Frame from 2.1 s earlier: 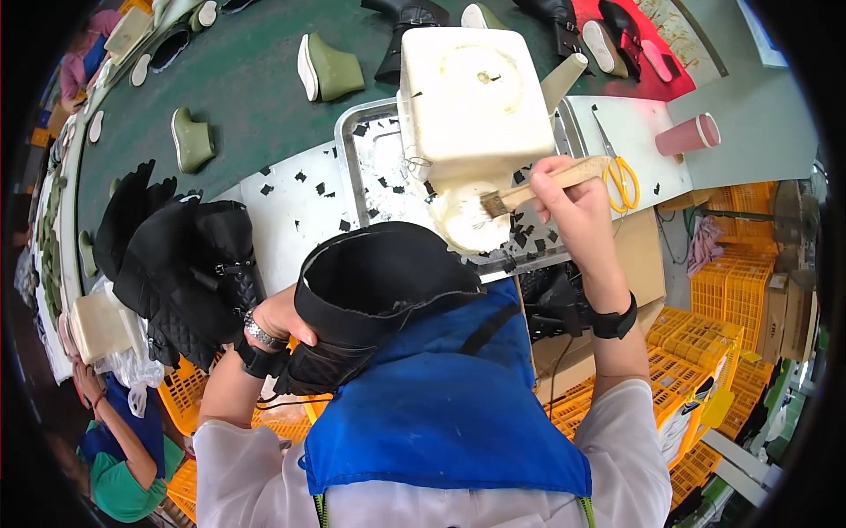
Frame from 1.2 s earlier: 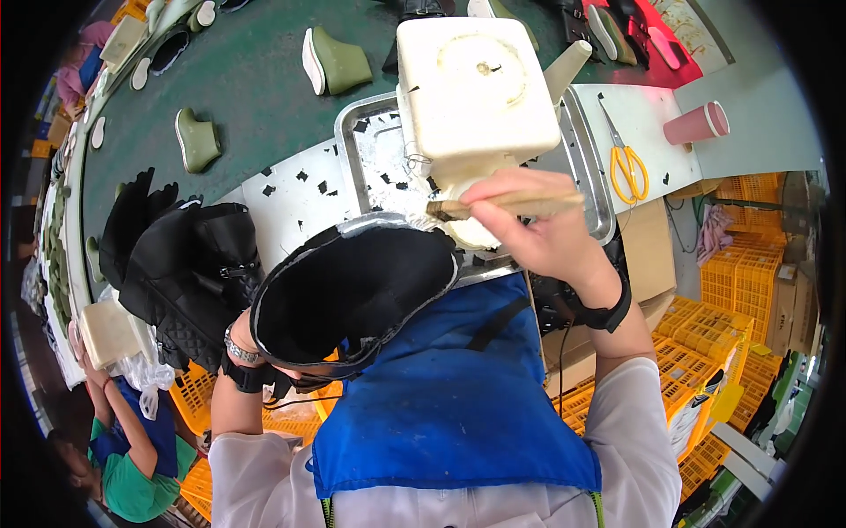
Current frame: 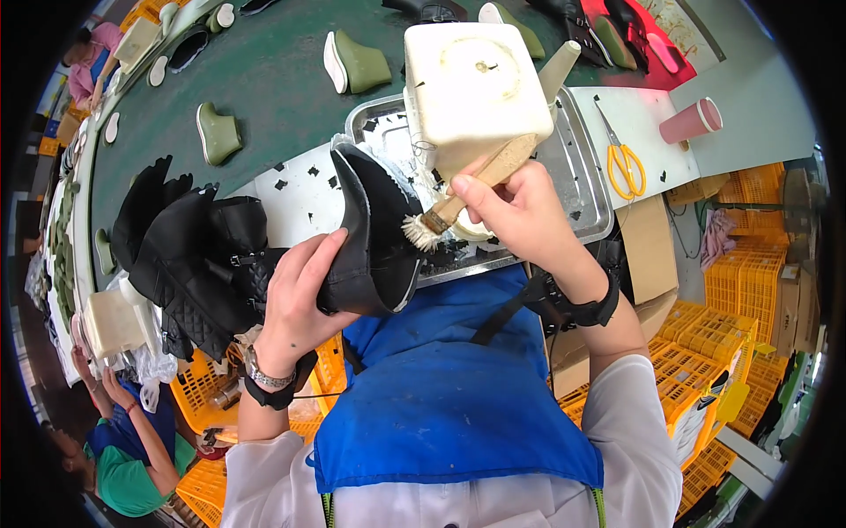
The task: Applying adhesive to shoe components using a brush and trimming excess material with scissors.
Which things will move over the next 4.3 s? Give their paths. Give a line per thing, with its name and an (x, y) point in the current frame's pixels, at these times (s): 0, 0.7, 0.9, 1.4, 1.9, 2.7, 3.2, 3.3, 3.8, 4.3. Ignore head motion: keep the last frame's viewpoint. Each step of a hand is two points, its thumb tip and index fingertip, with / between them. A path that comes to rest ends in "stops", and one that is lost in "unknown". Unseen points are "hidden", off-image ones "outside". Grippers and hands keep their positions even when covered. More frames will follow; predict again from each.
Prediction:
wooden glue brush: (473, 189) (459, 213) (451, 228) (456, 197) (436, 215) (436, 220) (415, 208) (417, 190) (496, 152) (409, 222)
black quilted boot upper: (368, 238) (341, 210) (338, 201) (346, 209) (332, 197) (251, 227) (239, 247) (240, 256) (338, 302) (367, 320)
left hand: (356, 301)/(344, 235) (339, 278)/(314, 214) (337, 267)/(313, 211) (339, 274)/(321, 218) (329, 263)/(303, 207) (244, 286)/(243, 208) (202, 301)/(252, 209) (217, 306)/(259, 216) (266, 306)/(324, 284) (301, 321)/(365, 296)
right hand: (457, 180)/(455, 186) (434, 214)/(437, 210) (429, 230)/(433, 227) (434, 199)/(436, 196) (416, 218)/(420, 210) (433, 225)/(434, 215) (411, 207)/(418, 209) (409, 193)/(415, 196) (490, 142)/(470, 145) (389, 240)/(382, 231)

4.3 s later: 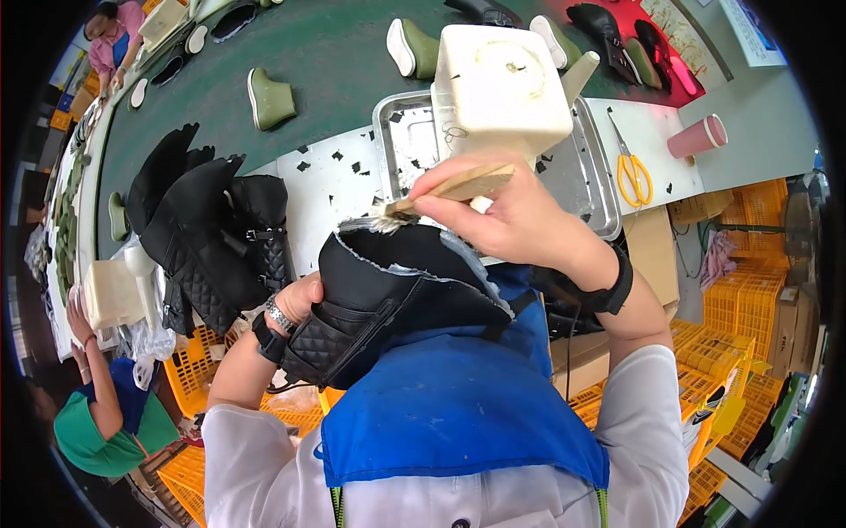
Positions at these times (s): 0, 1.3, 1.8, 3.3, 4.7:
wooden glue brush: (444, 194) (550, 154) (601, 192) (606, 193) (586, 188)
black quilted boot upper: (386, 297) (355, 273) (360, 116) (382, 49) (382, 49)
black quilted boot upper: (192, 244) (192, 244) (192, 244) (192, 244) (452, 378)
left hand: (321, 293)/(381, 279) (306, 346)/(330, 238) (351, 186)/(328, 115) (386, 93)/(358, 43) (368, 425)/(440, 334)
right hand: (425, 209)/(417, 201) (551, 143)/(534, 147) (615, 181)/(596, 180) (626, 192)/(611, 181) (595, 180)/(574, 174)

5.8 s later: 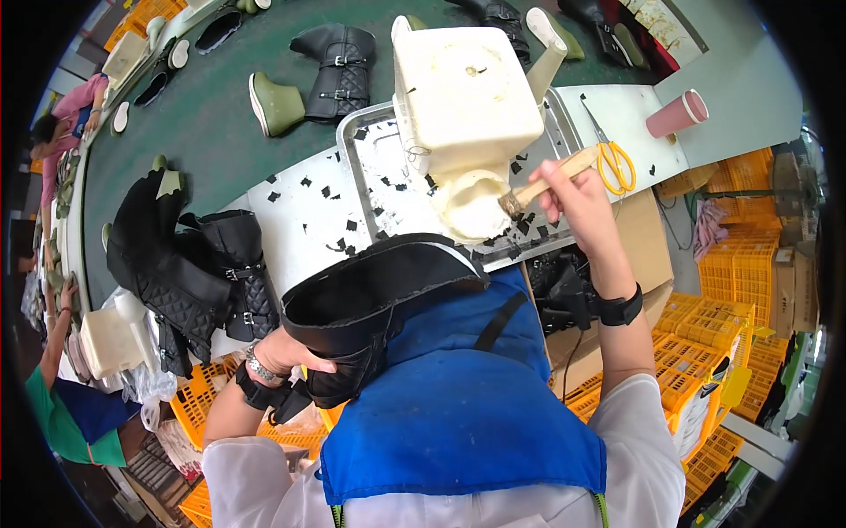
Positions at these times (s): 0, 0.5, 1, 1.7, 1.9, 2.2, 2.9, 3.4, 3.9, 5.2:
wooden glue brush: (545, 183) (499, 215) (484, 208) (476, 190) (475, 189) (470, 179) (476, 176) (464, 191) (445, 240) (433, 232)
black quilted boot upper: (368, 310) (367, 306) (350, 297) (359, 282) (357, 287) (365, 302) (353, 250) (335, 233) (304, 220) (238, 243)
left hand: (331, 378)/(352, 305) (330, 375)/(352, 300) (301, 315)/(317, 275) (335, 335)/(319, 291) (337, 342)/(315, 295) (339, 354)/(317, 304) (343, 316)/(322, 271) (326, 299)/(295, 250) (309, 281)/(272, 238) (246, 297)/(239, 233)
right hand: (540, 168)/(531, 183) (473, 220)/(470, 211) (452, 205)/(456, 201) (461, 179)/(458, 192) (460, 179)/(459, 190) (447, 176)/(447, 180) (466, 156)/(458, 170) (432, 190)/(433, 187) (412, 248)/(415, 241) (426, 235)/(429, 233)

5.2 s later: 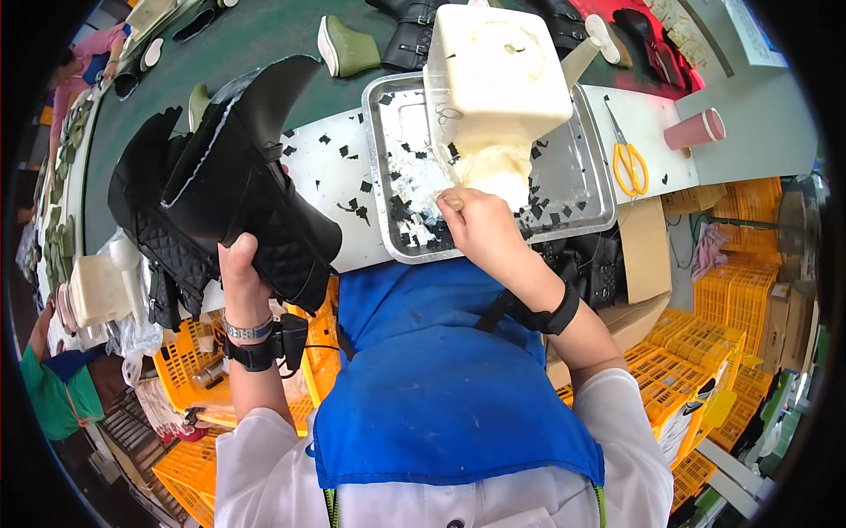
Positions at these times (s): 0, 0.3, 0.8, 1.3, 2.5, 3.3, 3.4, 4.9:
wooden glue brush: (451, 202) (452, 197) (527, 131) (456, 177) (559, 95) (463, 207) (462, 210) (578, 214)
black quilted boot upper: (251, 185) (260, 196) (370, 276) (376, 284) (314, 223) (272, 160) (280, 149) (310, 45)
left hand: (252, 240)/(253, 176) (251, 246)/(267, 181) (293, 298)/(362, 266) (315, 307)/(372, 274) (291, 308)/(308, 223) (298, 194)/(240, 185) (288, 192)/(248, 184) (334, 58)/(306, 29)
right hand: (443, 204)/(446, 203) (448, 199)/(447, 197) (520, 123)/(497, 124) (433, 191)/(428, 191) (596, 67)/(546, 75) (441, 203)/(429, 201) (436, 206)/(428, 201) (557, 211)/(554, 204)

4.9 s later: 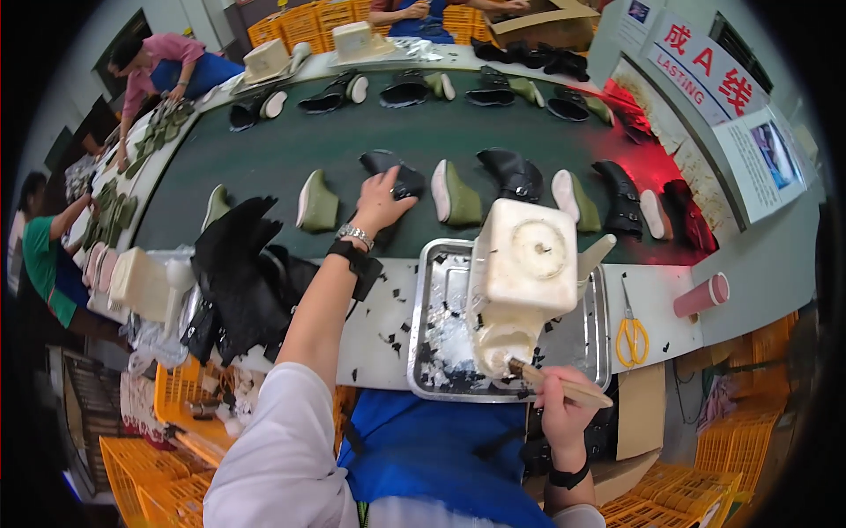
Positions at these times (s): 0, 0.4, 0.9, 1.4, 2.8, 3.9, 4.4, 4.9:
wooden glue brush: (559, 383) (543, 393) (560, 366) (497, 347) (525, 335) (519, 331) (500, 309) (494, 330)
black quilted boot upper: (393, 178) (410, 193) stops
black quilted boot upper: (241, 277) (241, 277) (256, 244) (417, 367) (359, 339) (405, 387) (418, 365) (410, 325)
left hand: (410, 205)/(395, 170) (230, 259)/(194, 246) (268, 303)/(235, 295) (400, 420)/(356, 382) (311, 388)/(335, 347) (338, 436)/(387, 395) (386, 414)/(390, 346) (384, 368)/(389, 318)
right hand: (543, 379)/(543, 373) (533, 386)/(529, 380) (550, 361)/(542, 348) (458, 340)/(482, 314) (511, 345)/(516, 354) (495, 328)/(494, 329) (482, 310)/(488, 311) (479, 323)/(478, 324)

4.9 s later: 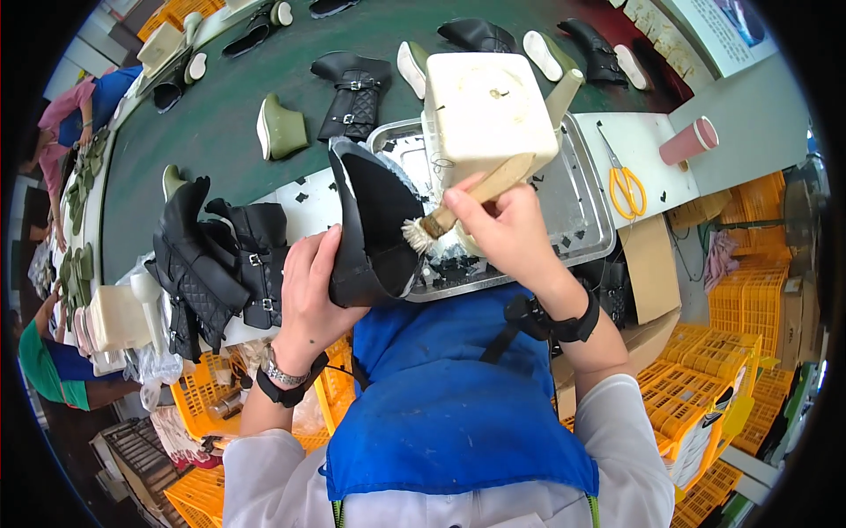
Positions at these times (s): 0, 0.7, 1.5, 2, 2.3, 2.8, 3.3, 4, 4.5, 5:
wooden glue brush: (469, 201) (457, 189) (447, 227) (515, 165) (513, 163) (394, 213) (430, 219) (417, 220) (598, 205) (591, 244)
black quilted boot upper: (370, 227) (357, 219) (331, 193) (323, 200) (309, 277) hidden hidden hidden (228, 95) (243, 113)
left hand: (362, 288)/(339, 226) (349, 281)/(323, 226) (322, 247)/(312, 220) (333, 277)/(258, 187) (248, 297)/(311, 258) unknown
right hand: (447, 196)/(448, 199) (433, 186)/(435, 186) (425, 232)/(425, 234) (500, 151)/(480, 157) (507, 151)/(485, 156) (364, 236)/(356, 233) (414, 231)/(413, 236) (394, 234)/(385, 234) (614, 199)/(593, 194) (592, 239)/(585, 234)

